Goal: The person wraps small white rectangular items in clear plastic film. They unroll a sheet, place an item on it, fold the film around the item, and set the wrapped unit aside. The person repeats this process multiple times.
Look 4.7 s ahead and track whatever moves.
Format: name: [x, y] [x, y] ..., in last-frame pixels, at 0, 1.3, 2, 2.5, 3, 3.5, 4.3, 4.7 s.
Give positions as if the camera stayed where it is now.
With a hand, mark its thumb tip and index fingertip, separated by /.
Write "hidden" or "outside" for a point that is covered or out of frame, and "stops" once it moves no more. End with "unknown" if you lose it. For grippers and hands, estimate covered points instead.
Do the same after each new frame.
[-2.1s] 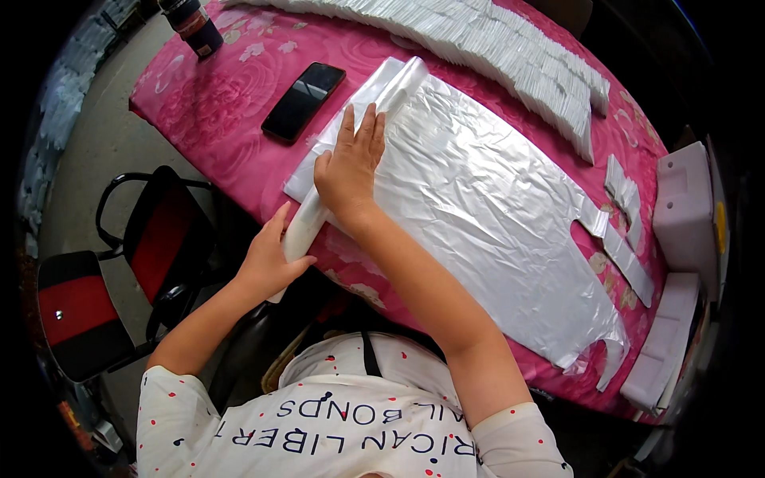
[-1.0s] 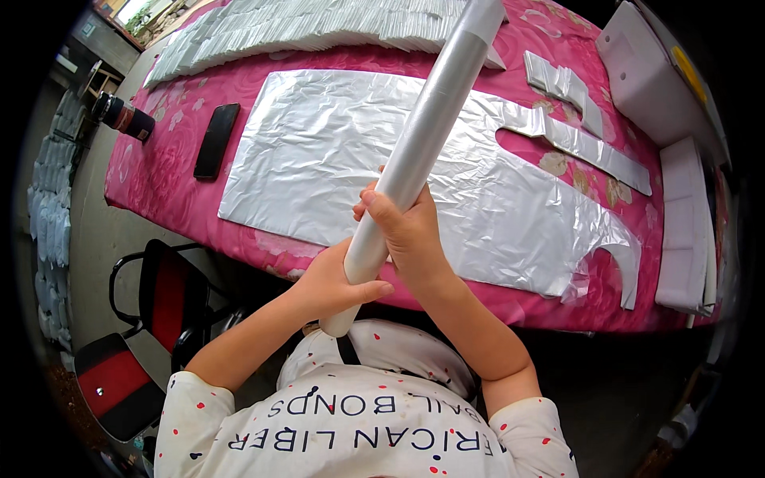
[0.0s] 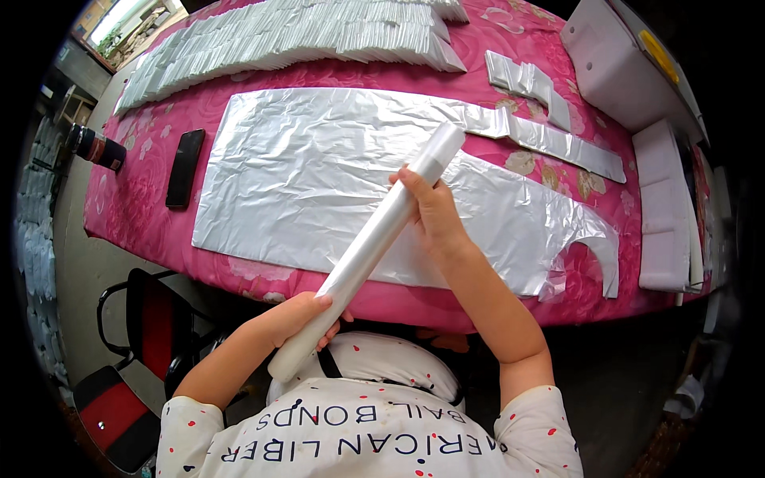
cream plastic pipe: [368, 249] [341, 321] [392, 222] [392, 222] [452, 184] [405, 252] [391, 164] [386, 195]
thin white plastic apron: [394, 213] [487, 204] [402, 195] [396, 193] [393, 212] [399, 216] [392, 237] [392, 241]
left hand: [333, 294]/[346, 321] [284, 363]/[293, 347] [395, 321]/[413, 269] [378, 320]/[384, 259] [391, 325]/[396, 266] [377, 316]/[404, 288] [365, 318]/[392, 301] [366, 316]/[394, 294]
right hand: [401, 173]/[401, 171] [554, 146]/[552, 149] [438, 140]/[440, 147] [444, 127]/[450, 117] [468, 210]/[466, 173] [432, 270]/[412, 240] [418, 194]/[392, 164] [410, 282]/[388, 262]

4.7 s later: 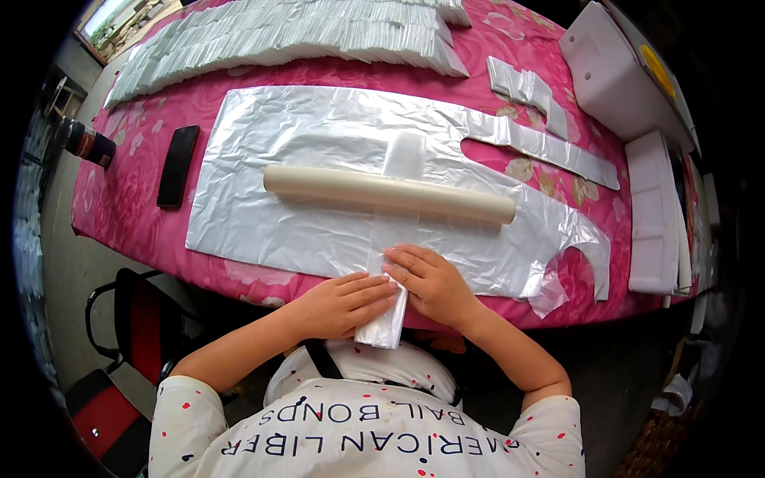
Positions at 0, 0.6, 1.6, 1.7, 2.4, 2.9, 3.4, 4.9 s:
cream plastic pipe: [390, 194] [390, 194] [390, 194] [390, 194] [390, 194] [390, 194] [390, 194] [391, 157]
thin white plastic apron: [392, 245] [394, 244] [396, 243] [396, 241] [397, 212] [398, 210] [400, 213] [396, 247]
left hand: [366, 320]/[395, 298] [368, 284]/[385, 266] [372, 285]/[388, 271] [374, 278]/[388, 261] [400, 299]/[395, 243] [400, 306]/[396, 244] unknown
right hand: [410, 285]/[389, 266] [411, 276]/[400, 263] [411, 280]/[399, 268] [409, 274]/[405, 264] [408, 244]/[411, 247] [410, 242]/[414, 248] [409, 237]/[412, 245] [441, 190]/[429, 159]

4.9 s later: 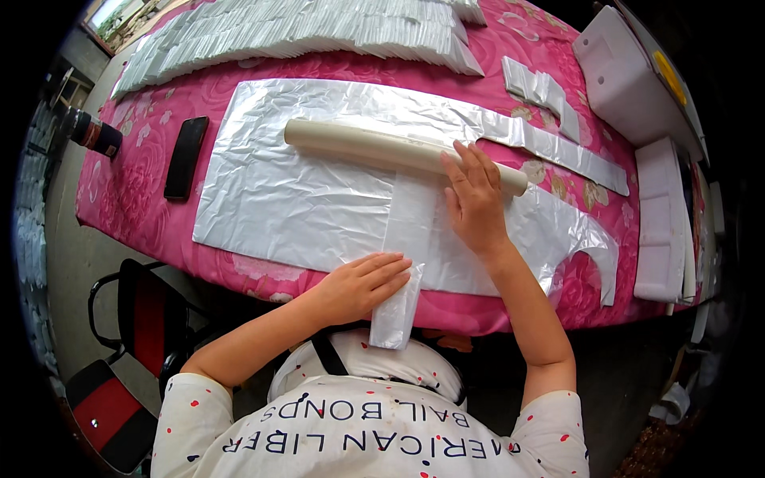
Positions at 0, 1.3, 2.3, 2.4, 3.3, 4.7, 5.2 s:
thin white plastic apron: [406, 245] [411, 208] [414, 207] [413, 207] [404, 247] [414, 235] [412, 239]
left hand: [381, 299]/[407, 274] [409, 278]/[408, 228] [388, 245]/[401, 220] [387, 249]/[401, 225] [379, 283]/[394, 257] [427, 278]/[415, 210] [422, 283]/[409, 208]
right hand: [454, 189]/[443, 158] [418, 227]/[419, 239] [436, 239]/[414, 218] [435, 241]/[414, 221] [421, 271]/[419, 261] [420, 243]/[426, 255] [432, 261]/[442, 256]

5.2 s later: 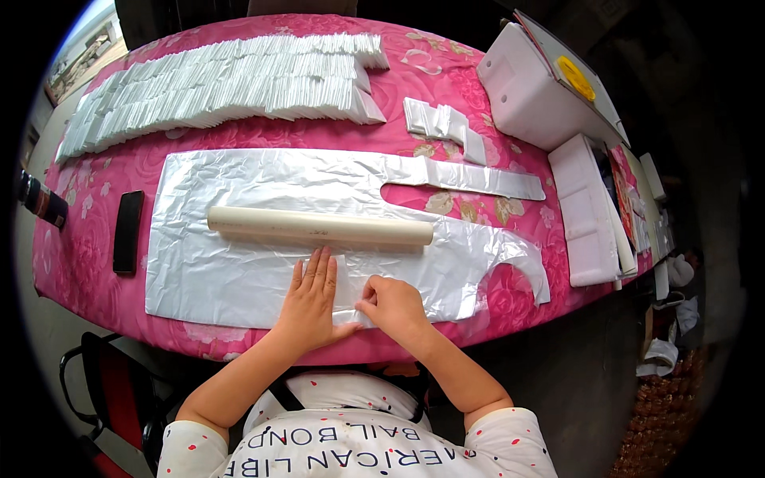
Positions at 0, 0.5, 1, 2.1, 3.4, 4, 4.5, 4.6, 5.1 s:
thin white plastic apron: [338, 287] [317, 298] [287, 359] hidden hidden hidden hidden hidden hidden
small bundle of folded white aprons: [443, 124] [443, 124] [443, 124] [430, 110] [359, 272] [353, 275] [350, 287] [348, 288] [354, 261]
left hand: [355, 325]/[330, 260] [283, 371]/[290, 367] [286, 371]/[284, 354] [438, 118]/[422, 122] [378, 323]/[325, 224] [367, 319]/[330, 245] [368, 309]/[344, 267] [364, 308]/[344, 269] [347, 284]/[347, 257]
right hand: [360, 303]/[369, 297] [282, 312]/[283, 271] [301, 347]/[294, 338] [431, 128]/[441, 127] [338, 305]/[364, 238] [363, 306]/[368, 248] [340, 294]/[344, 266] [338, 295]/[341, 268] [344, 288]/[345, 261]

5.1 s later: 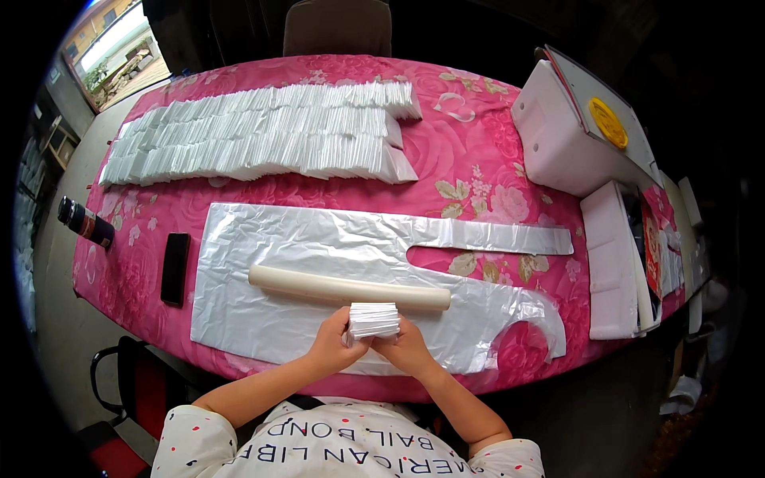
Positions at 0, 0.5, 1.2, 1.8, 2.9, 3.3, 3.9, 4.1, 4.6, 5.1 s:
cream plastic pipe: [348, 290] [348, 290] [348, 290] [348, 290] [348, 290] [331, 292] [379, 334] [390, 335] [406, 341] [406, 337]
small bundle of folded white aprons: [374, 320] [407, 138] [396, 128] hidden hidden hidden hidden hidden hidden hidden
thin white plastic apron: [341, 272] [341, 272] [341, 272] [341, 272] [341, 272] [341, 272] [341, 272] [341, 272] [380, 296] [374, 313]
left hand: [369, 337]/[370, 313] [406, 143]/[393, 143] [384, 138]/[384, 114] [346, 204]/[353, 176] [295, 274]/[295, 243] [321, 338]/[319, 307] [388, 371]/[394, 331] [401, 364]/[389, 313] [412, 369]/[415, 319] [364, 341]/[366, 339]
right hand: [366, 340]/[369, 314] [401, 197]/[433, 149] [398, 150]/[420, 129] [380, 192]/[396, 166] [403, 237]/[431, 202] [389, 304]/[396, 282] [417, 331]/[424, 301] [482, 312]/[494, 286] [543, 315]/[548, 313] [377, 398]/[378, 375]

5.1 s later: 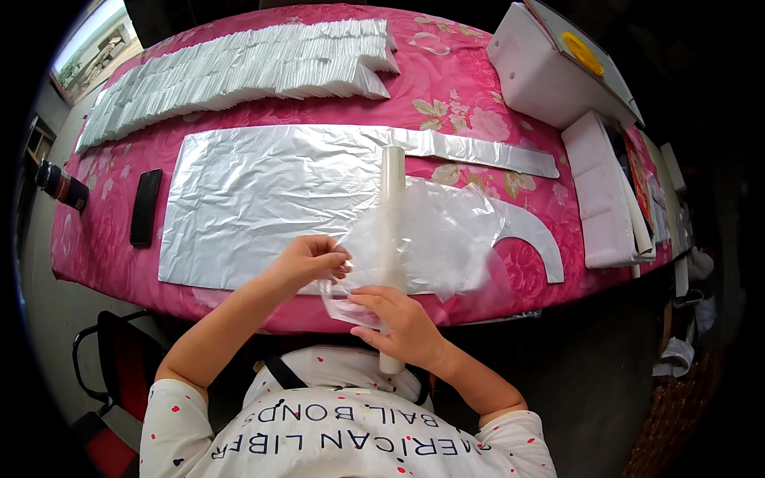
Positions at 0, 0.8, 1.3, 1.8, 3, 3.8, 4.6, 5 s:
cream plastic pipe: [392, 257] [392, 257] [392, 257] [391, 254] [387, 254] [387, 254] [375, 255] [272, 239]
thin white plastic apron: [353, 227] [327, 234] [319, 232] [319, 219] [331, 203] [296, 207] [296, 214] [230, 207]
left hand: [344, 256]/[346, 257] [311, 270]/[311, 265] [254, 251]/[256, 247] [257, 217]/[263, 192] unknown
right hand: [363, 324]/[362, 292] [459, 242]/[466, 241] [456, 278]/[467, 272] [382, 329]/[392, 324] [490, 125]/[482, 118] [194, 238]/[199, 210] [352, 289]/[345, 254] [260, 287]/[241, 263]

